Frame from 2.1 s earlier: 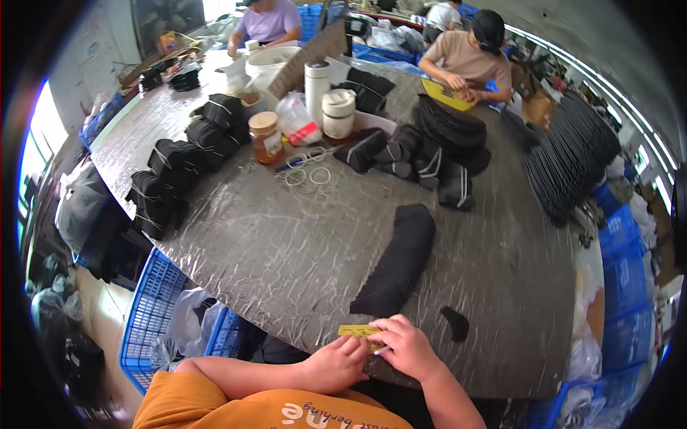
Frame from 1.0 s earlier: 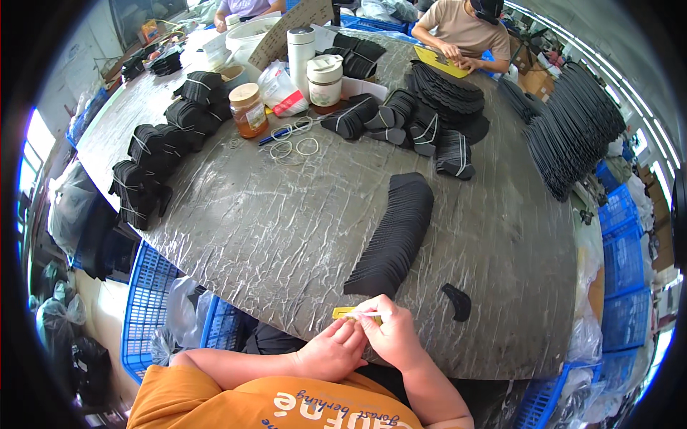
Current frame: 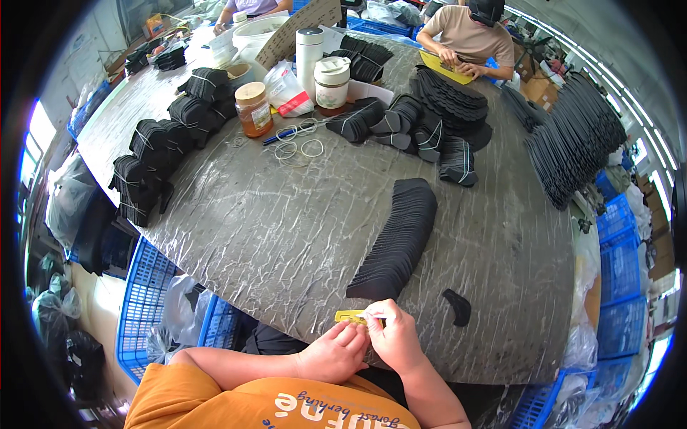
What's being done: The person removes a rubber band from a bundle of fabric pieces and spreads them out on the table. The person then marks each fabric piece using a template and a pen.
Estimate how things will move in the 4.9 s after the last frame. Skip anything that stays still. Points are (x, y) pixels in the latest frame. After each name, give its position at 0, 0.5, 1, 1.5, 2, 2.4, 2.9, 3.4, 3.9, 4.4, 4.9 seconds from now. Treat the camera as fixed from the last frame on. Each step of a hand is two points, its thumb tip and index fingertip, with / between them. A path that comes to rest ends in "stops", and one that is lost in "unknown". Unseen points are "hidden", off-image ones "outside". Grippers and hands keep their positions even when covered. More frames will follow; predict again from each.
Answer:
yellow template: (357, 320) (358, 322) (358, 321) (359, 321) (365, 322) (357, 331) (353, 335) (345, 304) (343, 295) (362, 320) (363, 321)
white pen: (375, 316) (385, 316) (394, 326) (385, 343) (402, 325) (385, 313) (475, 302) (422, 298) (376, 322) (379, 337) (374, 342)
black fabric piece: hidden hidden hidden hidden hidden (367, 322) (454, 307) (471, 295) stops
black fabric piece: hidden hidden hidden hidden hidden hidden (371, 290) (371, 290) (364, 321) hidden hidden
left hand: (365, 367)/(365, 337) (364, 368)/(366, 336) (363, 367)/(366, 336) (363, 366)/(367, 335) (359, 344)/(365, 319) (345, 329)/(346, 322) (335, 329)/(333, 328) (332, 312)/(325, 305) (330, 301)/(326, 288) (352, 327)/(359, 311) (351, 330)/(361, 313)
right hand: (369, 315)/(375, 312) (382, 313)/(388, 312) (388, 324)/(396, 322) (380, 340)/(387, 341) (403, 326)/(398, 317) (383, 326)/(381, 313) (460, 316)/(470, 303) (415, 307)/(425, 289) (367, 339)/(385, 311) (375, 339)/(382, 326) (374, 340)/(380, 331)

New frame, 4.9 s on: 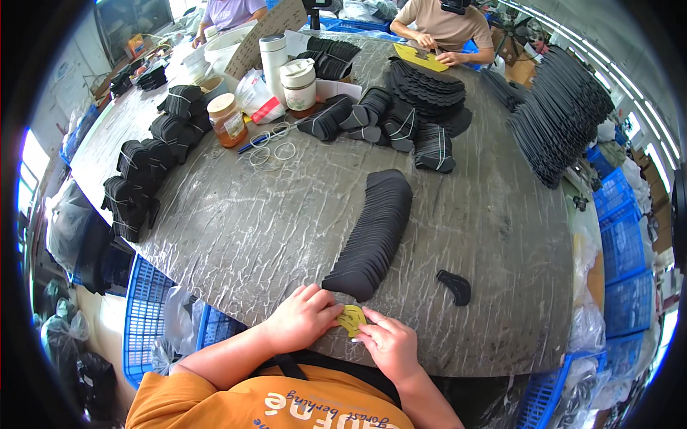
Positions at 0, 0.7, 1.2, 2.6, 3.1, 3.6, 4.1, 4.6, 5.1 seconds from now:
white pen: (360, 339) (365, 335) (360, 319) (376, 330) (346, 317) (359, 313) (375, 309) (376, 313) (379, 327)
left hand: (335, 328)/(343, 310) (347, 362)/(353, 336) (353, 368)/(354, 334) (353, 367)/(356, 334) (353, 368)/(351, 342) (353, 367)/(356, 335) stops
right hand: (360, 337)/(364, 328) (365, 334)/(367, 328) (356, 317)/(361, 313) (369, 327)/(375, 324) (340, 317)/(344, 313) (354, 312)/(360, 307) (367, 309)/(373, 306) (372, 312)/(380, 310) (374, 325)/(382, 324)

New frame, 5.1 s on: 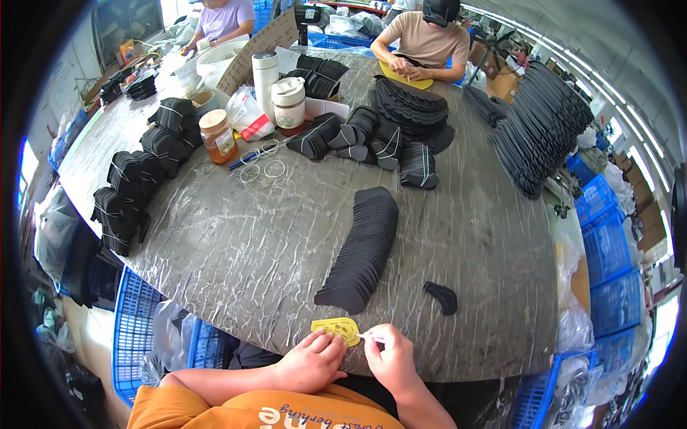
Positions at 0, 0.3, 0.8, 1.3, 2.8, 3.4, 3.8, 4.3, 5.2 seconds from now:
yellow template: (337, 329) (337, 328) (339, 335) (334, 346) (340, 330) stops
white pen: (371, 338) (365, 347) (380, 327) (375, 330) (356, 347) (357, 346) (371, 336) (355, 331) (356, 332)
black fabric piece: hidden hidden (350, 326) (353, 333) (441, 298) stops
right hand: (366, 337)/(374, 335) (360, 345)/(365, 344) (378, 332)/(378, 321) (373, 335)/(374, 323) (355, 348)/(358, 339) (356, 347)/(356, 340) (366, 338)/(365, 331) (351, 329)/(354, 326) (351, 331)/(356, 328)

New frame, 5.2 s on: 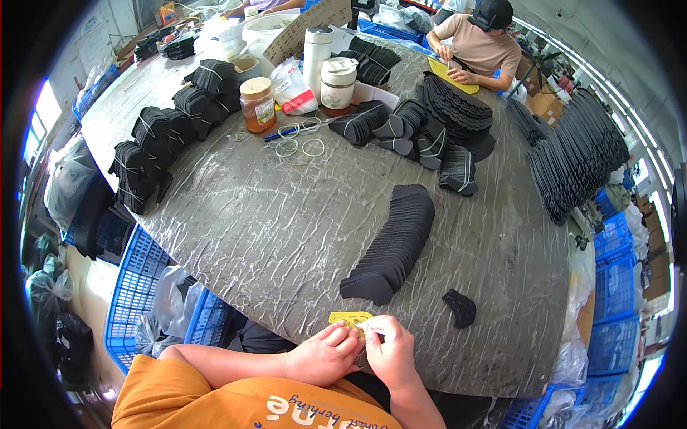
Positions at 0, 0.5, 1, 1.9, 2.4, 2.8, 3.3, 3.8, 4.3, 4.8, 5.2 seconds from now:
yellow template: (352, 322) (353, 322) (350, 320) (350, 321) (352, 323) (352, 322) (352, 321) (355, 323) (345, 337) (345, 334) (323, 301)
white pen: (371, 328) (382, 336) (354, 324) (369, 320) (386, 321) (389, 333) (381, 343) (379, 341) (372, 315) (474, 305) (369, 286)
black fabric piece: hidden hidden hidden hidden hidden hidden hidden hidden (356, 326) (455, 307) (459, 307)
left hand: (355, 371)/(362, 341) (355, 371)/(361, 341) (356, 371)/(355, 349) (355, 370)/(361, 340) (353, 371)/(360, 341) (352, 371)/(359, 340) (352, 370)/(359, 340) (338, 327)/(349, 309) (332, 330)/(329, 324) (327, 333)/(324, 327) (313, 300)/(311, 289)
right hand: (367, 327)/(372, 324) (377, 335)/(384, 332) (349, 323)/(352, 320) (367, 316)/(370, 314) (383, 320)/(388, 318) (384, 332)/(390, 330) (376, 341)/(381, 340) (374, 340)/(382, 338) (363, 334)/(374, 315) (463, 315)/(474, 308) (364, 300)/(381, 277)

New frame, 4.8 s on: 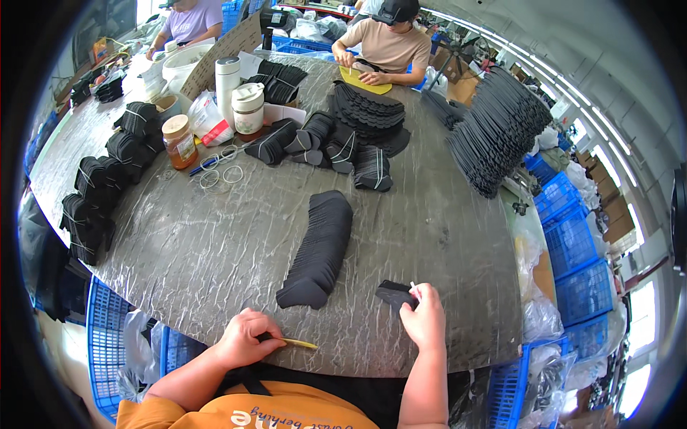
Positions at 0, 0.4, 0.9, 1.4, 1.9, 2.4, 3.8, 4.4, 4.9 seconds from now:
yellow template: (297, 343) (269, 316) (280, 313) (302, 330) stops
white pen: (415, 291) (308, 294) (322, 336) (320, 344) (319, 345) (332, 335) (314, 331) (328, 336) (301, 329)
black fabric piece: (302, 295) (300, 293) (305, 328) hidden hidden hidden hidden hidden hidden
left hand: (281, 345)/(276, 340) (260, 317)/(255, 307) (266, 305)/(266, 298) (289, 337)/(292, 322) (304, 362)/(308, 343) (310, 374)/(308, 343) (319, 374)/(311, 344) (316, 373)/(310, 341) (319, 374)/(311, 351)
right hand: (407, 303)/(416, 294) (307, 308)/(317, 283) (312, 350)/(323, 327) (314, 347)/(320, 335) (318, 344)/(320, 336) (331, 335)/(327, 327) (312, 330)/(315, 327) (325, 337)/(329, 333) (292, 329)/(296, 325)

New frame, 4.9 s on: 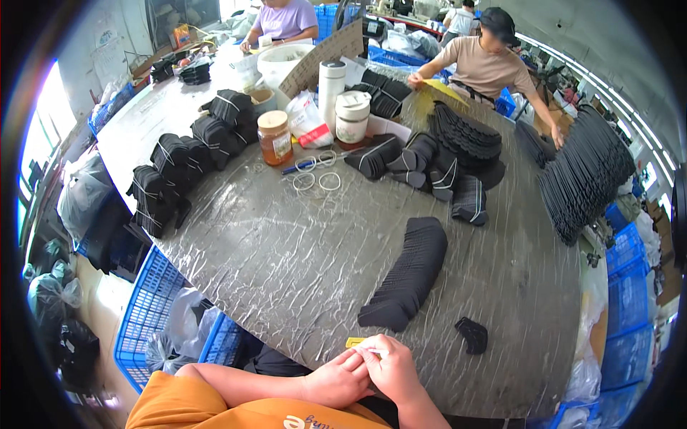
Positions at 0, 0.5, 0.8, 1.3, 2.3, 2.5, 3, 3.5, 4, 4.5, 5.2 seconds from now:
yellow template: (366, 346) (367, 348) (368, 348) (371, 350) (370, 349) (370, 349) (373, 355) (367, 362) (348, 318) (362, 330) (370, 347)
white pen: (371, 350) (377, 346) (388, 345) (403, 350) (398, 367) (410, 359) (398, 346) (479, 343) (378, 315) (396, 367) (380, 372)
black fabric piece: hidden hidden hidden hidden hidden hidden (383, 350) (458, 339) (473, 336) stops
black fabric piece: hidden hidden hidden hidden hidden hidden (384, 316) (384, 316) (381, 307) (378, 349) hidden
right hand: (362, 348)/(367, 345) (371, 345)/(375, 343) (382, 343)/(387, 342) (398, 346)/(403, 345) (392, 367)/(398, 364) (404, 351)/(404, 349) (398, 352)/(393, 339) (472, 344)/(472, 334) (383, 323)/(391, 303) (384, 370)/(398, 355) (382, 368)/(386, 362)

